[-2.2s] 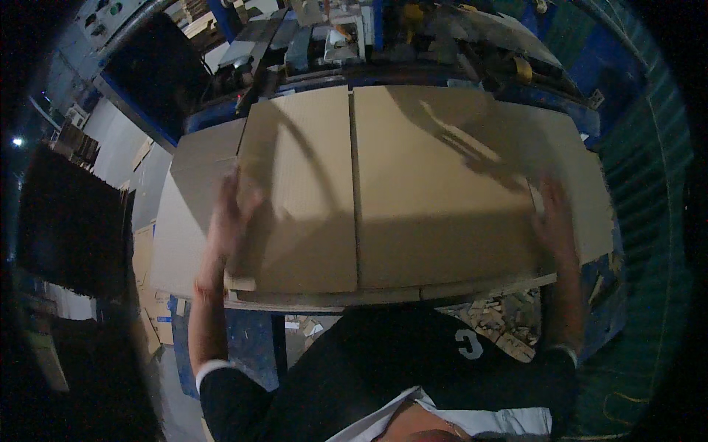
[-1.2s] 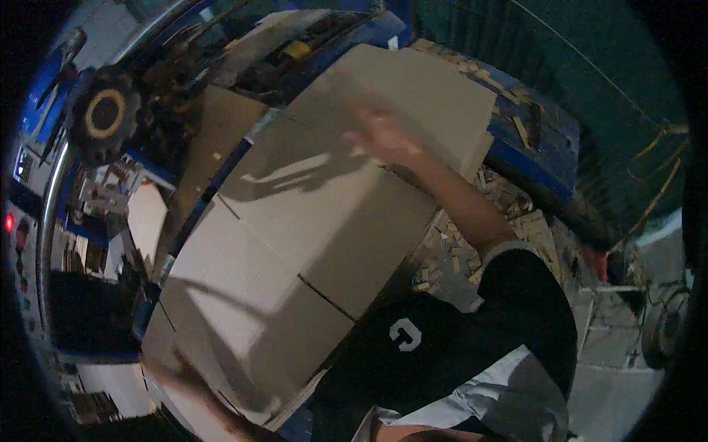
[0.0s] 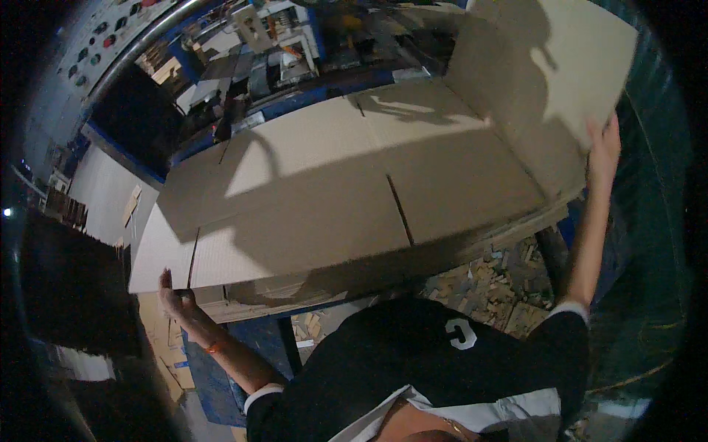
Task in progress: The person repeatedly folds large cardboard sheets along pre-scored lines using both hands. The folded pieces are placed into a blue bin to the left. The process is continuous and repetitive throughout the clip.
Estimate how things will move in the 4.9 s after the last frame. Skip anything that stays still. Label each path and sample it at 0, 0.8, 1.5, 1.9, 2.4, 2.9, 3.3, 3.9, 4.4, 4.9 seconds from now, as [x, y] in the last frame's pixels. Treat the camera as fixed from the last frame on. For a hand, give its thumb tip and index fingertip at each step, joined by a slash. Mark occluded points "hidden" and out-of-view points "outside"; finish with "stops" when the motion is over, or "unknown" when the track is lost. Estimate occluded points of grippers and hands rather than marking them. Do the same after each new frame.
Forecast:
brown cardboard sheet: [371, 177] [350, 168] [362, 105] [362, 105] [362, 105] hidden hidden hidden hidden hidden
brown cardboard sheet: hidden [417, 173] [417, 173] [417, 173] [388, 173] [367, 205] [355, 202] [341, 110] [313, 56] hidden
brown cardboard sheet: hidden hidden hidden hidden hidden [197, 224] [197, 224] [197, 224] [410, 166] [417, 179]
left hand: [159, 281]/[158, 269] [267, 263]/[268, 230] [208, 200]/[186, 188] [219, 212]/[203, 205] [160, 279]/[155, 275] [229, 310]/[219, 292] [277, 299]/[286, 276] [257, 169]/[254, 147] [191, 285]/[169, 286] [143, 287]/[127, 290]
right hand: [588, 120]/[599, 102] [452, 224]/[438, 189] [485, 145]/[508, 126] [507, 159]/[529, 157] [552, 180]/[565, 178] [486, 277]/[477, 264] [468, 263]/[453, 253] [426, 139]/[413, 120] [531, 173]/[534, 173] [549, 181]/[567, 190]

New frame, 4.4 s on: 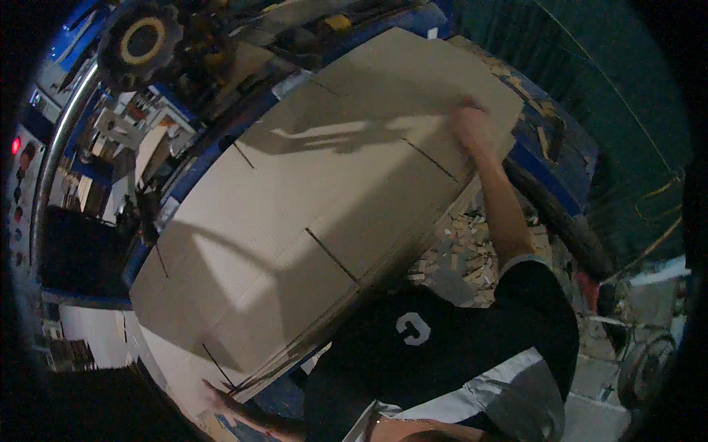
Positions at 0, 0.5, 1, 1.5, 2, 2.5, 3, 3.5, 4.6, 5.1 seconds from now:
brown cardboard sheet: [304, 204] [304, 232] [256, 304] [260, 278] [217, 248] [238, 217] [190, 239] [197, 194] hidden hidden
brown cardboard sheet: hidden hidden hidden [311, 297] [311, 297] [311, 297] [311, 297] [311, 297] [282, 224] [276, 250]
left hand: [198, 379]/[182, 389] [163, 403]/[154, 410] [183, 385]/[176, 378] [258, 362]/[256, 341] [239, 331]/[217, 301] [185, 290]/[175, 284] [242, 312]/[196, 287] [208, 284]/[177, 265] [170, 420]/[166, 418] [237, 378]/[219, 366]
right hand: [454, 119]/[458, 117] [476, 119]/[500, 118] [505, 119]/[509, 97] [424, 258]/[401, 253] [388, 184]/[370, 154] [362, 85]/[358, 92] [382, 144]/[366, 120] [358, 162]/[341, 130] [501, 103]/[503, 99] [444, 247]/[430, 233]

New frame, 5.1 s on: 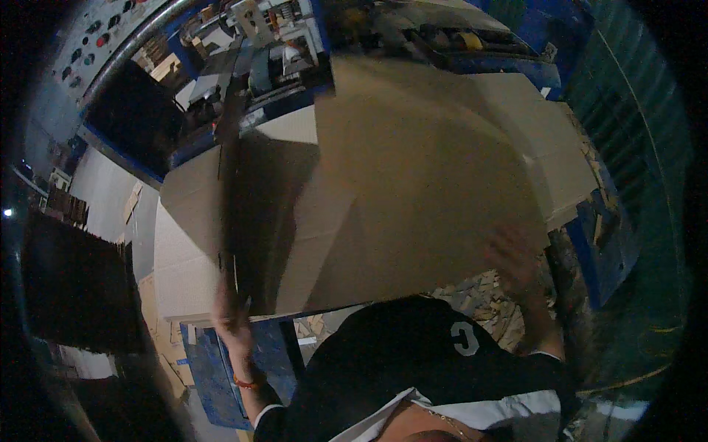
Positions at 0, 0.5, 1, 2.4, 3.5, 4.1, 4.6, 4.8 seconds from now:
brown cardboard sheet: [360, 199] [358, 185] [353, 185] [363, 183] [320, 58] hidden hidden hidden
brown cardboard sheet: [186, 232] [186, 232] [186, 232] [186, 232] [356, 174] [371, 177] [363, 191] [364, 191]
left hand: [240, 302]/[230, 282] [273, 283]/[283, 258] [214, 183]/[216, 190] [321, 297]/[297, 243] [187, 285]/[170, 294] [138, 312]/[136, 302] [257, 299]/[251, 281] [283, 288]/[292, 266]
right hand: [499, 268]/[495, 250] [470, 249]/[452, 236] [490, 120]/[495, 120] [492, 238]/[492, 187] [544, 176]/[562, 165] [579, 172]/[582, 165] [487, 258]/[476, 250] [470, 263]/[456, 255]

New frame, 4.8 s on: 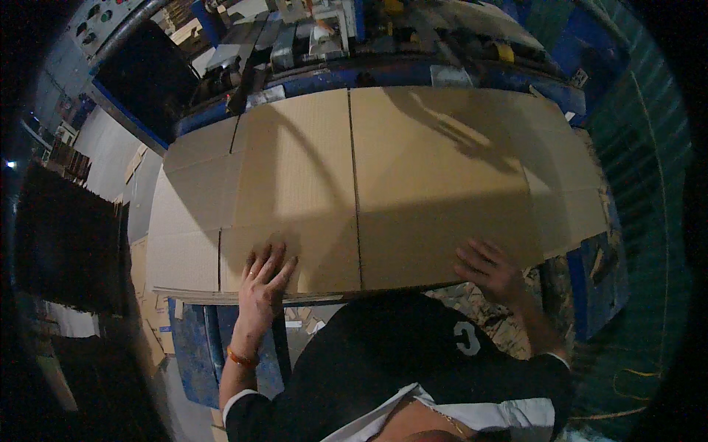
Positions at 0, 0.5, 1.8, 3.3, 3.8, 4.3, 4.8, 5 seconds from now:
brown cardboard sheet: [378, 190] [362, 129] hidden hidden hidden hidden hidden hidden
brown cardboard sheet: [190, 210] [190, 210] [374, 200] [351, 201] [373, 198] [364, 186] [361, 165] [359, 148]
left hand: [279, 276]/[291, 254] [262, 210]/[266, 179] [180, 282]/[169, 273] [261, 283]/[276, 260] [227, 166]/[227, 168] [237, 170]/[222, 157] [277, 270]/[271, 232] [261, 231]/[264, 202]
right hand: [471, 277]/[458, 268] [453, 205]/[449, 159] [591, 146]/[594, 149] [465, 278]/[462, 252] [500, 137]/[508, 130] [490, 141]/[497, 127] [492, 258]/[489, 215] [490, 228]/[487, 190]

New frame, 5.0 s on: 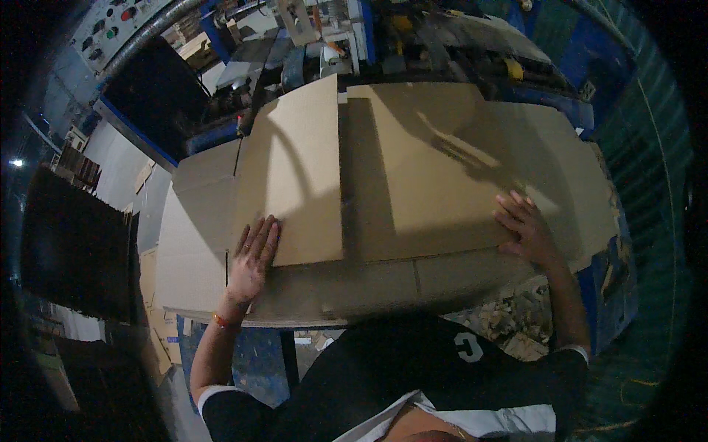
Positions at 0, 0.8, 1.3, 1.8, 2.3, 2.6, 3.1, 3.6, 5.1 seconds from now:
brown cardboard sheet: [371, 177] [367, 70] hidden hidden hidden hidden hidden hidden hidden
brown cardboard sheet: [374, 282] [374, 282] [399, 206] [390, 225] [384, 218] [375, 190] [378, 103] hidden hidden
brown cardboard sheet: hidden hidden hidden hidden [199, 234] [199, 234] [199, 234] [401, 207] [370, 175]
left hand: [273, 255]/[276, 228] [196, 221]/[165, 213] [179, 277]/[162, 279] [167, 283]/[168, 272] [298, 298]/[313, 276] [289, 275]/[302, 245] [281, 148]/[265, 116] [185, 277]/[169, 281] [292, 251]/[301, 222]
right hand: [499, 251]/[496, 214] [542, 198]/[561, 179] [558, 229]/[577, 228] [614, 238]/[624, 223] [479, 297]/[467, 288] [478, 268]/[475, 231] [446, 154]/[452, 123] [555, 239]/[575, 237] [483, 246]/[484, 210]

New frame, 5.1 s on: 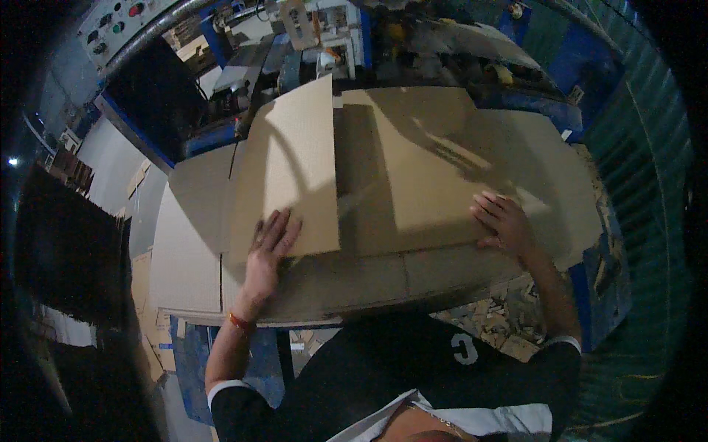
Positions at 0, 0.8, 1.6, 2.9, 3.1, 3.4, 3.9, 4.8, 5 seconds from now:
brown cardboard sheet: [365, 177] [311, 62] hidden hidden hidden hidden hidden hidden hidden
brown cardboard sheet: [371, 276] [385, 209] [384, 221] [362, 98] [369, 67] hidden hidden hidden hidden
brown cardboard sheet: hidden hidden hidden [386, 207] [386, 207] [372, 205] [363, 198] [372, 207] [371, 186]
left hand: [290, 250]/[298, 221] [181, 284]/[163, 290] [157, 284]/[153, 274] [283, 159]/[267, 126] [185, 239]/[159, 243] [187, 281]/[164, 285] [145, 282]/[132, 288] [292, 295]/[313, 270] [293, 263]/[307, 240]
right hand: [476, 244]/[476, 209] [562, 235]/[573, 229] [594, 242]/[605, 226] [458, 167]/[462, 142] [554, 212]/[575, 207] [564, 233]/[579, 226] [605, 192]/[607, 181] [475, 278]/[463, 265] [474, 253]/[468, 227]

